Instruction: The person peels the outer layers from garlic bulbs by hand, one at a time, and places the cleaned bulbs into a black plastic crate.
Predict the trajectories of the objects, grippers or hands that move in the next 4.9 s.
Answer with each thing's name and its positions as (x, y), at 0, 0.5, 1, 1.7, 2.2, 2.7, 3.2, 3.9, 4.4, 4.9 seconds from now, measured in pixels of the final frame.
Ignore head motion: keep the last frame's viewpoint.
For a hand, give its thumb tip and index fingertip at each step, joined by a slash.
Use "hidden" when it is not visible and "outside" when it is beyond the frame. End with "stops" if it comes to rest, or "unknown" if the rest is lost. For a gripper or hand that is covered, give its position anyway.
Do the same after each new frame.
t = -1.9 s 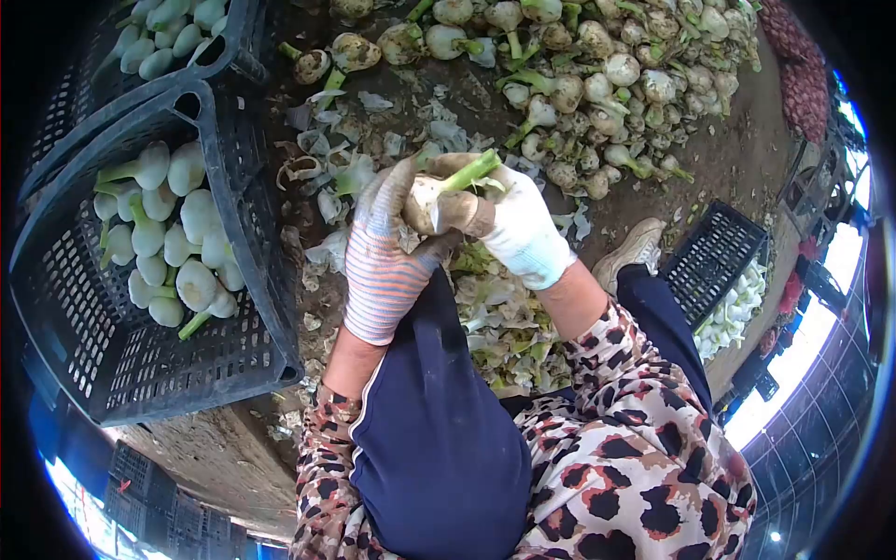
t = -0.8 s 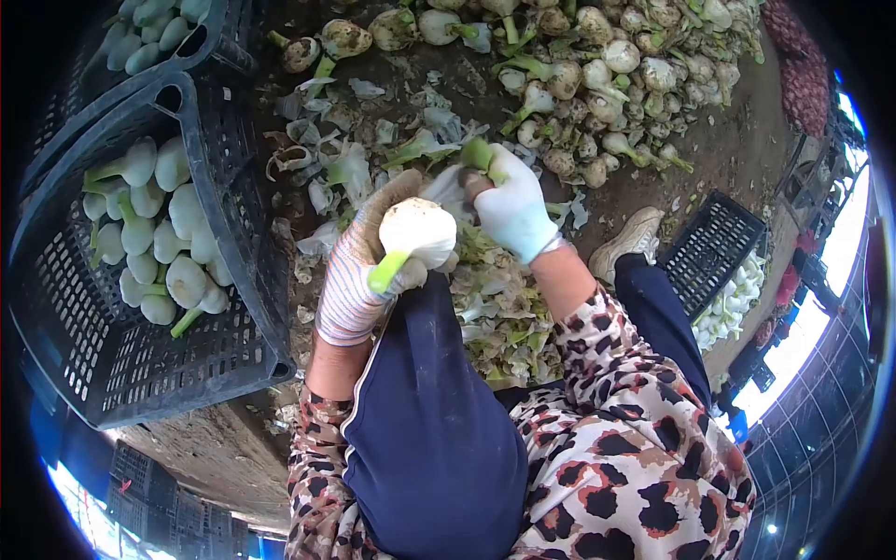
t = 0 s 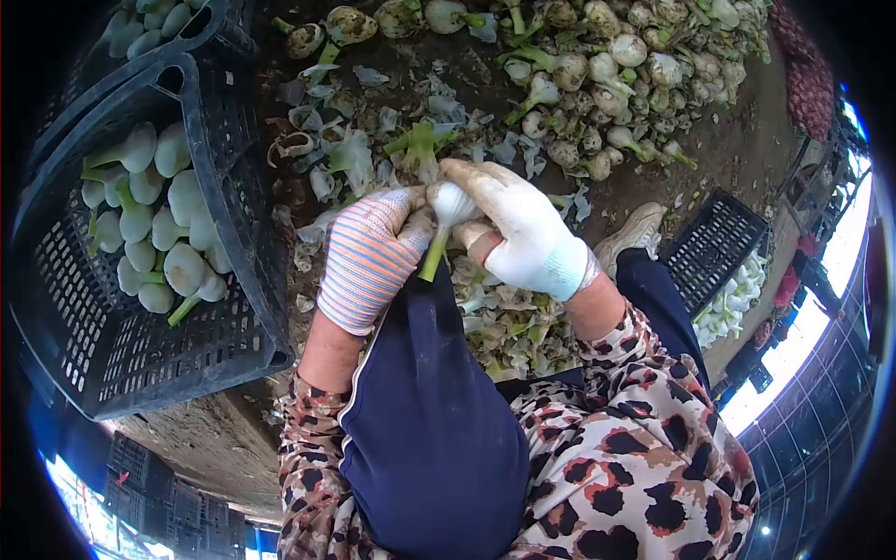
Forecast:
garlic bulb with slender green stem: (449, 202) (442, 186) (461, 187) (458, 196) (436, 218) (440, 226) (358, 292) (107, 237) stops
garlic bulb with pale green stem: (399, 18) (399, 18) (399, 18) (399, 18) (399, 18) (399, 18) (399, 18) (398, 163) (416, 186) (398, 192)
left hand: (424, 215)/(424, 197) (390, 189)/(402, 187) (435, 217)/(422, 187) (405, 204)/(409, 168) (414, 202)/(437, 175) (464, 257)/(407, 161) (377, 323)/(301, 168) (433, 203)/(372, 120) (455, 226)/(400, 135) (355, 167)/(398, 165)
right hand: (474, 222)/(447, 165) (447, 228)/(451, 164) (466, 227)/(443, 170) (479, 218)/(443, 209) (466, 227)/(460, 204) (506, 156)/(506, 139) (478, 138)/(466, 112) (465, 154)/(436, 118) (452, 176)/(424, 145) (449, 185)/(432, 162)

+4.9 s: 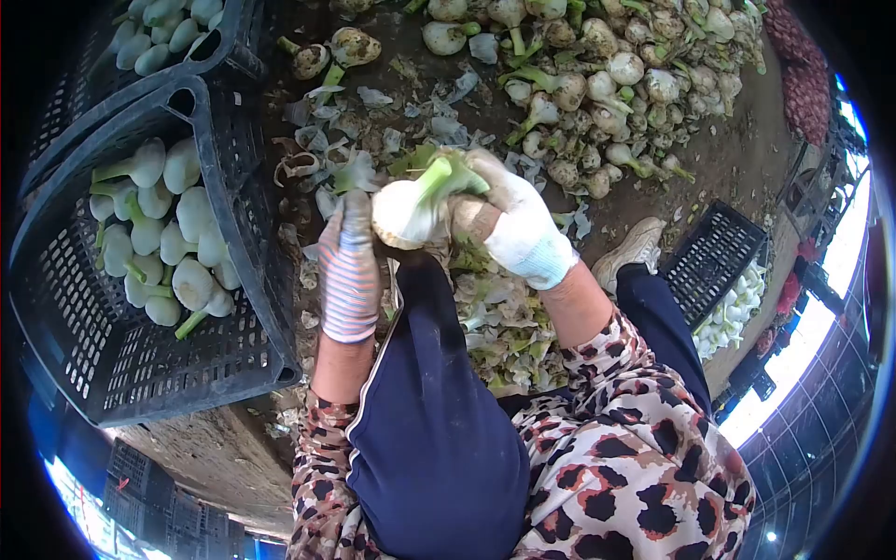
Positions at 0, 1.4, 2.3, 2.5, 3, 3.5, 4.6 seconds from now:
garlic bulb with pale green stem: (402, 214) (452, 218) (458, 223) (446, 226) (436, 218) hidden (102, 214)
large garlic bulb with green stem: (354, 46) (354, 46) (354, 46) (354, 46) (354, 46) (355, 45) (409, 221)
left hand: (361, 192)/(402, 188) (419, 230)/(418, 214) (416, 226)/(418, 191) (380, 200)/(397, 200) (369, 205)/(389, 194) (376, 194)/(360, 169) (369, 226)/(423, 194)
right hand: (451, 209)/(435, 186) (471, 242)/(445, 183) (481, 254)/(431, 247) (478, 234)/(447, 210) (457, 245)/(422, 207) (373, 71)/(351, 29) (458, 212)/(441, 191)

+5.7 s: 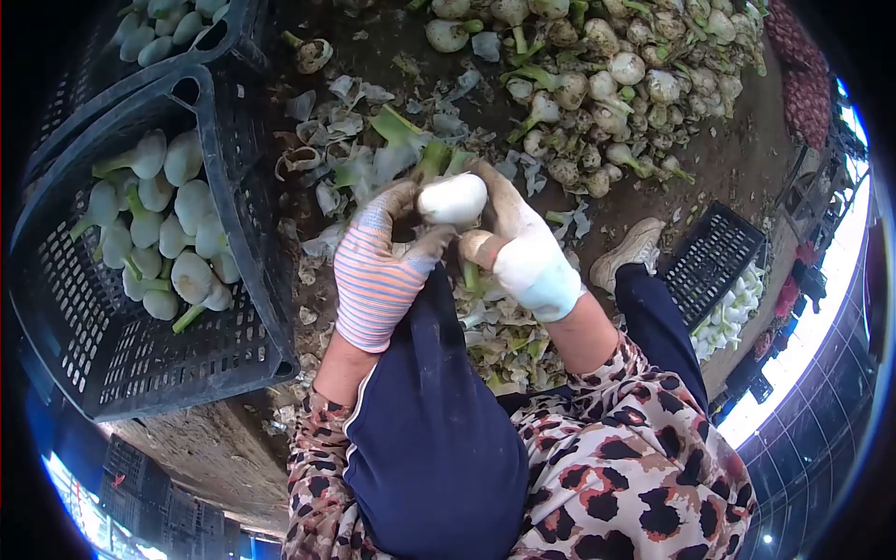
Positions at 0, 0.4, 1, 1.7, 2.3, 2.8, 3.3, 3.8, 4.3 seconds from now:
large garlic bulb with green stem: (452, 199) (443, 200) (441, 208) (432, 210) (455, 228) (119, 191) (184, 163) stops
white garlic bulb with green stem: (447, 35) (447, 35) (447, 35) (447, 35) (447, 35) (447, 27) (413, 191) (417, 212) (414, 222)
left hand: (442, 237)/(417, 184) (405, 215)/(400, 202) (409, 230)/(402, 216) (358, 204)/(367, 194) (366, 185)/(383, 170) (403, 206)/(391, 182) (450, 224)/(391, 146) (460, 249)/(399, 164) (455, 252)/(405, 176)
right hand: (466, 242)/(468, 174) (457, 239)/(464, 171) (453, 248)/(462, 174) (466, 240)/(448, 201) (497, 235)/(441, 222) (452, 53)/(439, 12) (448, 174)/(438, 157) (450, 219)/(429, 174) (453, 217)/(430, 188)

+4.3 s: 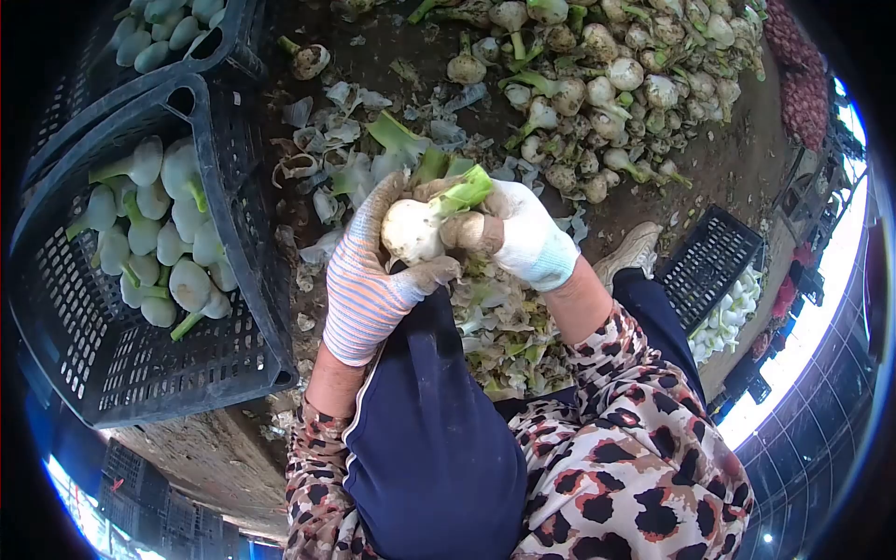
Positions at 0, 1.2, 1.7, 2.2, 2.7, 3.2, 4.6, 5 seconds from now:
white garlic bulb with green stem: (412, 231) (450, 222) (446, 232) (447, 228) (452, 204) (294, 267) (154, 216) (154, 216)
small garlic bulb with green stem: (466, 69) (466, 69) (466, 69) (466, 69) (466, 69) (466, 69) (423, 232) (417, 200)
left hand: (453, 264)/(403, 185) (445, 259)/(416, 191) (399, 227)/(400, 222) (401, 227)/(403, 226) (334, 200)/(351, 183) (385, 219)/(388, 200) (440, 264)/(412, 180) (402, 223)/(393, 190)
right hand: (451, 228)/(427, 197) (466, 244)/(449, 186) (465, 259)/(446, 195) (466, 260)/(446, 198) (447, 237)/(437, 208) (421, 267)/(376, 166) (452, 218)/(426, 192) (453, 222)/(451, 197)

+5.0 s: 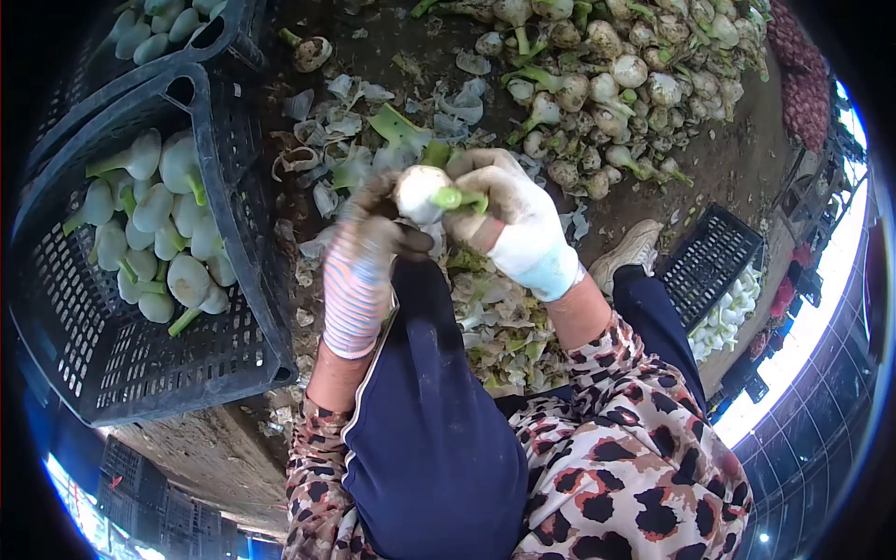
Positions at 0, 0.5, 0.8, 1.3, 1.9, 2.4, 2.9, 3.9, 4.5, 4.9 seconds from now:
small garlic bulb with green stem: (421, 193) (429, 231) (448, 207) (448, 224) (446, 218) (449, 202) (424, 232) (415, 225) (435, 227) outside
small garlic bulb with short stem: (311, 53) (311, 53) (311, 53) (311, 53) (311, 53) (311, 53) (311, 53) (311, 53) (311, 53) (321, 82)
left hand: (405, 216)/(396, 183) (445, 273)/(407, 173) (427, 242)/(416, 188) (413, 229)/(410, 218) (414, 217)/(413, 209) (406, 204)/(402, 165) (408, 208)/(422, 202) (384, 219)/(430, 209) (455, 250)/(415, 174) (395, 221)/(391, 202)
right hand: (456, 216)/(455, 191) (471, 190)/(480, 146) (465, 239)/(449, 174) (465, 256)/(448, 192) (452, 245)/(439, 181) (458, 234)/(453, 178) (436, 269)/(435, 207) (459, 240)/(451, 215) (464, 222)/(463, 157) (336, 84)/(320, 7)

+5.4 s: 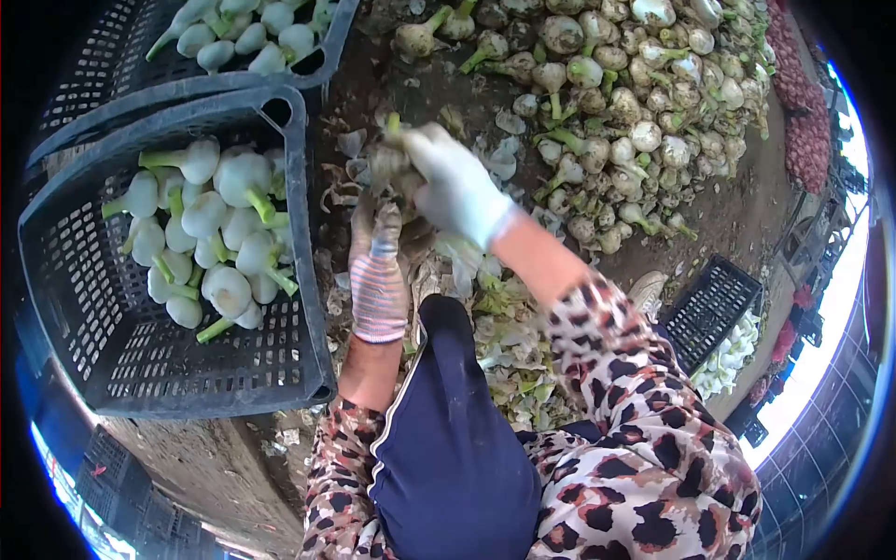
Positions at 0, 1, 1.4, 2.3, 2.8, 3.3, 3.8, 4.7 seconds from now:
small garlic bulb with short stem: (391, 164) (452, 269) (461, 272) (489, 260) (466, 257) (450, 262) (460, 278) (462, 279)
left hand: (399, 212)/(389, 186) (443, 260)/(461, 236) (479, 297)/(456, 238) (473, 281)/(468, 247) (418, 240)/(433, 236) (471, 292)/(446, 232) (471, 309)/(460, 239) (480, 313)/(457, 220)
right hand: (414, 182)/(391, 145) (483, 256)/(470, 246) (490, 255)/(485, 244) (496, 281)/(491, 232) (488, 271)/(475, 228) (480, 282)/(473, 252) (475, 304)/(470, 247) (500, 283)/(491, 256)

